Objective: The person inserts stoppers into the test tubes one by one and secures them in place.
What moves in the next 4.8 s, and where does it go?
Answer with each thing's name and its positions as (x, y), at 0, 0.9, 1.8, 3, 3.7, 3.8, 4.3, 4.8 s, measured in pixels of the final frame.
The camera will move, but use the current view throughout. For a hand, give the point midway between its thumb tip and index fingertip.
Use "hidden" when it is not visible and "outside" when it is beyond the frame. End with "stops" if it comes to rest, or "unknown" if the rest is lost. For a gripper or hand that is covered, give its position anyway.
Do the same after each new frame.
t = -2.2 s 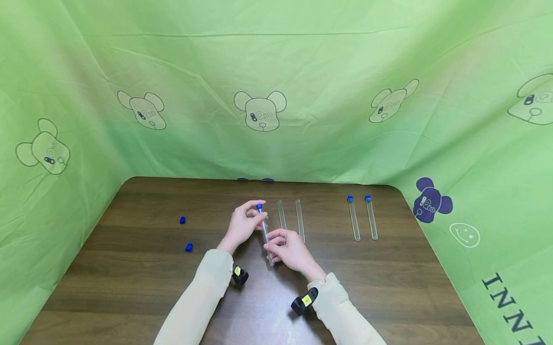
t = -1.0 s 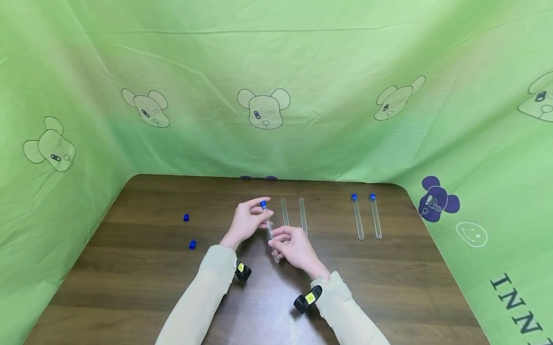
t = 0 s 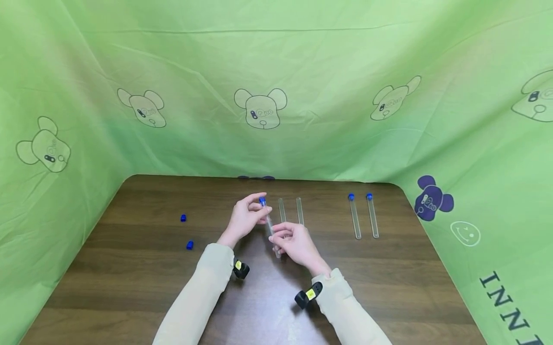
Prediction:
clear test tube with blue stopper: (270, 228) (283, 223) (297, 220) (312, 217) (318, 219) (319, 219) (322, 218) (326, 218)
left hand: (283, 200) (272, 200) (259, 201) (247, 202) (238, 203) (237, 203) (228, 202) (216, 202)
right hand: (285, 235) (297, 230) (312, 226) (326, 224) (332, 225) (333, 224) (336, 224) (339, 224)

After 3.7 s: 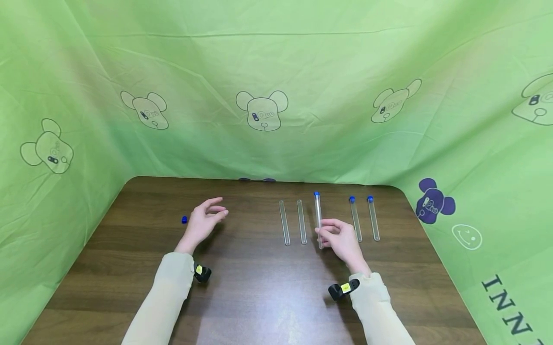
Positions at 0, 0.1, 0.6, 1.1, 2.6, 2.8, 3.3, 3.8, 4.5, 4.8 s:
clear test tube with blue stopper: (319, 220) (319, 221) (323, 220) (326, 220) (334, 221) (334, 222) (338, 223) stops
left hand: (239, 204) (238, 204) (229, 203) (217, 203) (197, 211) (197, 213) (196, 217) (198, 220) stops
right hand: (333, 227) (333, 226) (336, 226) (340, 226) (347, 227) (347, 227) (352, 227) (355, 223) stops

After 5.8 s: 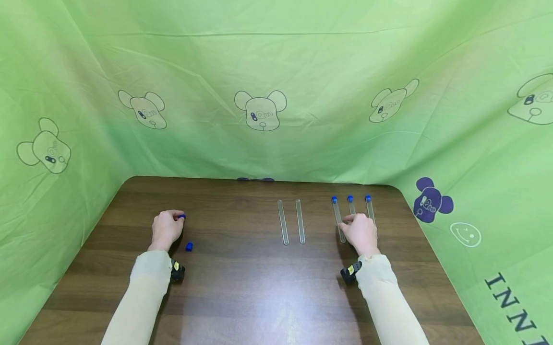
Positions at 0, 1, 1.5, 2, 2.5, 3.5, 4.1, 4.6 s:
blue stopper: (181, 217) hidden hidden hidden (204, 211) (210, 212) (214, 209) (215, 210)
left hand: (197, 216) (199, 209) (205, 206) (214, 208) (220, 210) (227, 211) (230, 209) (232, 209)
right hand: (356, 221) (352, 218) (350, 214) (342, 214) (331, 216) (314, 222) stops

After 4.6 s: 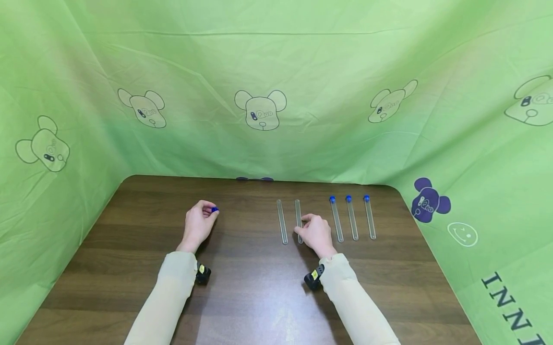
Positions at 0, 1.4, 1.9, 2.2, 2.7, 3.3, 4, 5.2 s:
clear test tube: (299, 220) (299, 219) (297, 218) (296, 219) (291, 220) (288, 221) (282, 224) (272, 229)
blue stopper: (214, 209) (217, 207) (219, 206) (221, 205) (227, 205) (238, 203) (250, 204) (257, 198)
left hand: (231, 209) (234, 207) (236, 206) (238, 205) (244, 204) (255, 201) (266, 201) (272, 195)
right hand: (313, 224) (314, 222) (311, 221) (310, 221) (306, 223) (303, 224) (297, 228) (288, 234)

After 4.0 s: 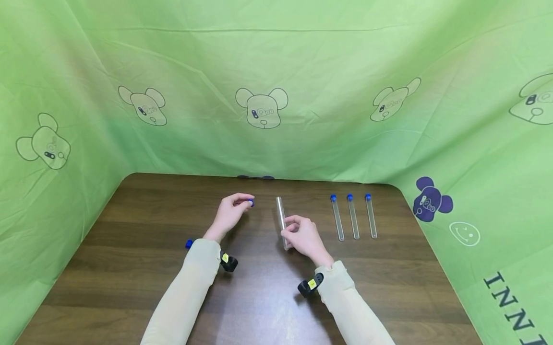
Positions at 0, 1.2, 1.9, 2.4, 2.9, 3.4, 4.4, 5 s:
clear test tube: (283, 223) (273, 228) stops
blue stopper: (251, 202) (258, 197) (260, 197) (262, 198) stops
left hand: (267, 200) (273, 194) (275, 194) (276, 196) (278, 198) (278, 199) (281, 198) (283, 198)
right hand: (298, 227) (289, 233) stops

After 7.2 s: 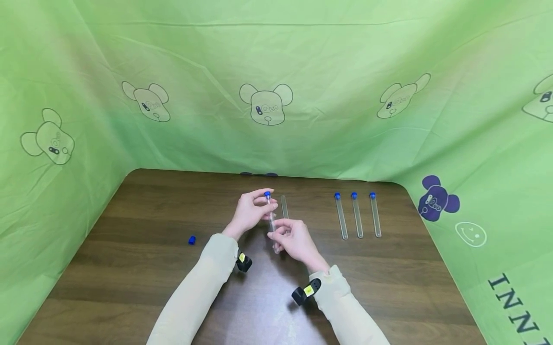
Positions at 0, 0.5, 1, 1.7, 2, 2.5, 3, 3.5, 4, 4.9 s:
clear test tube: (272, 224) (273, 223) (276, 222) (285, 219) (289, 218) (295, 217) (301, 216) (308, 216) (313, 217) (318, 218)
blue stopper: (268, 195) (268, 193) (271, 192) (281, 190) (285, 188) (293, 188) (299, 189) (306, 189) (312, 190) (317, 193)
left hand: (290, 197) (291, 196) (289, 194) (281, 195) (279, 197) (273, 200) (268, 204) (260, 208) (248, 206) (221, 217)
right hand: (284, 230) (285, 229) (288, 227) (297, 223) (301, 222) (307, 220) (313, 220) (320, 220) (325, 220) (331, 220)

